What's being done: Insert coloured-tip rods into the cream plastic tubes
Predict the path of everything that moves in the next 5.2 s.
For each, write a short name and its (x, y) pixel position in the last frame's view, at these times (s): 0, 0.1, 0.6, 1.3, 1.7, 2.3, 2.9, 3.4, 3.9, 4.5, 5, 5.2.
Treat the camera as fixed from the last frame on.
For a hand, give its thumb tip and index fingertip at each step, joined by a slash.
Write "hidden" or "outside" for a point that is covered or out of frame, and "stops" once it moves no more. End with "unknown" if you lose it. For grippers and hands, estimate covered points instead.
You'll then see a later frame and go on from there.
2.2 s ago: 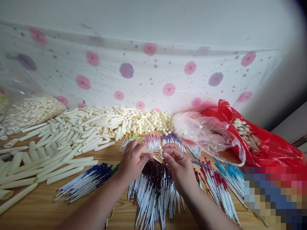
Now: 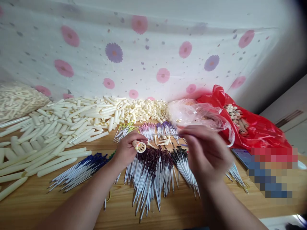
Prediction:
cream slotted plastic tube: (139, 146) (139, 147) (142, 147) (143, 149) (147, 141) (148, 140) (146, 136) (154, 156) (143, 158) (114, 135) (120, 131) (124, 131)
purple-tipped white rod: (168, 135) (177, 144) (157, 150) (158, 151) (156, 143) hidden hidden hidden hidden hidden hidden hidden
blue-tipped white rod: hidden hidden hidden hidden hidden hidden hidden hidden hidden (134, 124) (137, 133) (143, 141)
left hand: (149, 141)/(147, 142) (149, 141)/(147, 143) (152, 143)/(150, 145) (152, 144)/(150, 145) (145, 144)/(148, 139) (148, 144)/(144, 137) (145, 140)/(141, 134) (144, 163)/(146, 164) (130, 170)/(136, 166) (132, 137)/(131, 141) (139, 134)/(137, 135) (143, 138)/(142, 141)
right hand: (182, 141)/(179, 138) (198, 151)/(199, 145) (167, 159)/(161, 155) (167, 159)/(161, 156) (161, 145)/(157, 142) (161, 141)/(161, 145) (159, 140)/(156, 140) (128, 144)/(128, 144) (99, 160)/(97, 163) (140, 134)/(142, 139) (150, 148)/(145, 142) (151, 152)/(144, 150)

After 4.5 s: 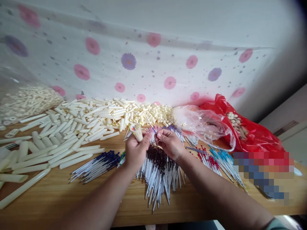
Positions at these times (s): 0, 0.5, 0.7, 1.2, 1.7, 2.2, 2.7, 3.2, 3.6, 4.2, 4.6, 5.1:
cream slotted plastic tube: (137, 133) (140, 130) (144, 130) (157, 144) (159, 147) (160, 148) (160, 147) (171, 142) (178, 197) (165, 213) (169, 226) (164, 217)
blue-tipped white rod: (151, 125) (154, 133) (160, 140) (196, 151) (185, 148) (185, 150) (180, 148) (183, 143) hidden hidden hidden hidden
left hand: (152, 135)/(150, 139) (157, 133)/(153, 135) (160, 137)/(157, 139) (163, 142)/(160, 145) (166, 144)/(163, 148) (165, 145)/(163, 147) (167, 146)/(163, 148) (170, 145)/(165, 141) (171, 194)/(160, 179) (159, 214)/(150, 204) (162, 225)/(153, 213) (156, 215)/(144, 203)
right hand: (157, 134)/(157, 138) (165, 146)/(161, 141) (167, 149)/(163, 147) (212, 161)/(212, 155) (193, 155)/(191, 152) (190, 156)/(189, 152) (184, 154)/(182, 150) (190, 147)/(187, 146) (211, 202)/(208, 207) (194, 224)/(188, 218) outside outside/(189, 219)

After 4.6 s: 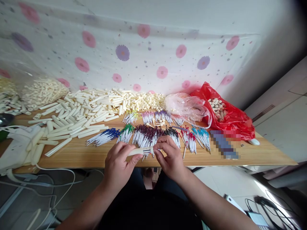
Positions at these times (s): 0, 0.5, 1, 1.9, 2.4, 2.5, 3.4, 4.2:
cream slotted plastic tube: (142, 151) (140, 149) (129, 151) (102, 154) (115, 138) (116, 138) (108, 139) (107, 138)
left hand: (139, 153)/(136, 151) (137, 151)/(131, 147) (126, 155)/(128, 160) (112, 154)/(112, 155) (122, 145)/(122, 141) (123, 144)/(123, 140) (116, 145)/(114, 145) (114, 145)/(111, 145)
right hand: (157, 150)/(153, 151) (156, 151)/(152, 148) (145, 138)/(142, 137) (121, 139)/(123, 141) (128, 137)/(127, 138) (128, 136)/(126, 138) (131, 134)/(130, 136) (130, 142)/(121, 142)

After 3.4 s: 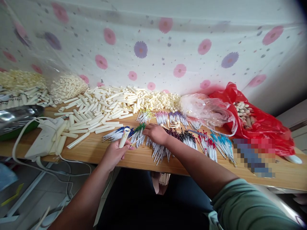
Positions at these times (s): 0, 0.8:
right hand: (146, 133)/(144, 135) (145, 142)/(136, 141)

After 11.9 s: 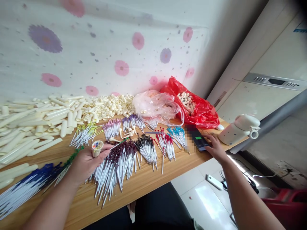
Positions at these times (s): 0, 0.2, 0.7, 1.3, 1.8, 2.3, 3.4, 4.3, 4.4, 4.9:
cream slotted plastic tube: (97, 148) (101, 149) (97, 145) (95, 147) (95, 147) (97, 152) (96, 154) (102, 152) stops
green-tipped white rod: (112, 147) (116, 147) (112, 146) (111, 147) (111, 149) (113, 149) hidden (100, 153) (104, 153) hidden
left hand: (109, 151)/(111, 148) (113, 153)/(115, 150) (111, 151)/(113, 145) (111, 151)/(111, 155) (112, 152)/(115, 147) (111, 154)/(117, 144) (106, 148)/(110, 144) (99, 158)/(106, 141) (94, 157)/(106, 142) (98, 158)/(104, 147)
right hand: (206, 147)/(201, 136) (206, 146)/(201, 135) (206, 146)/(201, 135) (206, 146)/(202, 135) (206, 147)/(202, 135) (213, 136)/(218, 126) unknown

